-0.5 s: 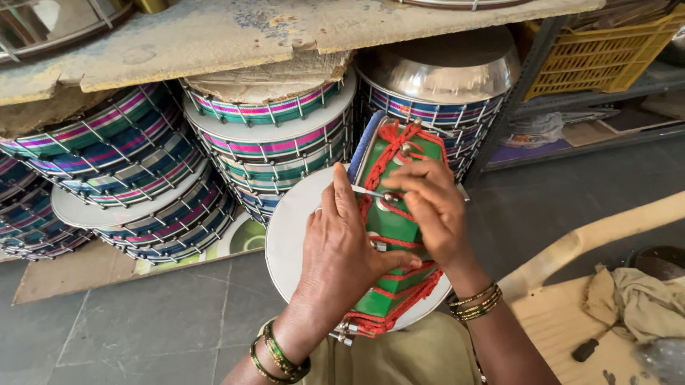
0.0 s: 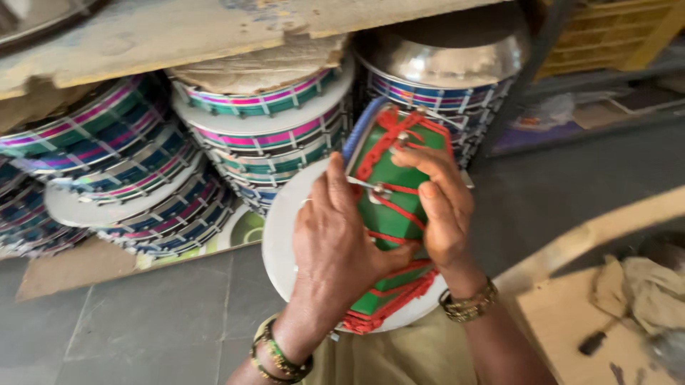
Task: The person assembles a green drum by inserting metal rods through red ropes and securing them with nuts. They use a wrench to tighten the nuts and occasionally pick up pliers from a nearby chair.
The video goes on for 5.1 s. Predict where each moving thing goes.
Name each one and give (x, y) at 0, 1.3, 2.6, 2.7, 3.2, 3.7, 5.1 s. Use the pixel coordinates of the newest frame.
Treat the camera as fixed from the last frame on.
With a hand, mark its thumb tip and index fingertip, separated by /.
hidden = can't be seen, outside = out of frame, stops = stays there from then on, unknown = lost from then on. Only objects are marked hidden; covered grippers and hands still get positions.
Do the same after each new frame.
green drum with red ropes: (394, 219) (381, 203) (366, 232) (364, 232) (361, 231) (359, 229) (365, 229)
thin metal hook rod: (366, 186) (338, 158) (348, 194) stops
left hand: (409, 249)/(328, 155) (376, 219)/(310, 135) (394, 244)/(300, 169) (394, 244)/(299, 170) (397, 241)/(296, 169) (400, 244)/(297, 172) (401, 246)/(303, 172)
right hand: (427, 185)/(403, 157) (645, 335)/(648, 328) (383, 201)/(380, 184) (383, 202)/(380, 185) (378, 199)/(376, 184) (376, 194)/(378, 186) (378, 191)/(379, 184)

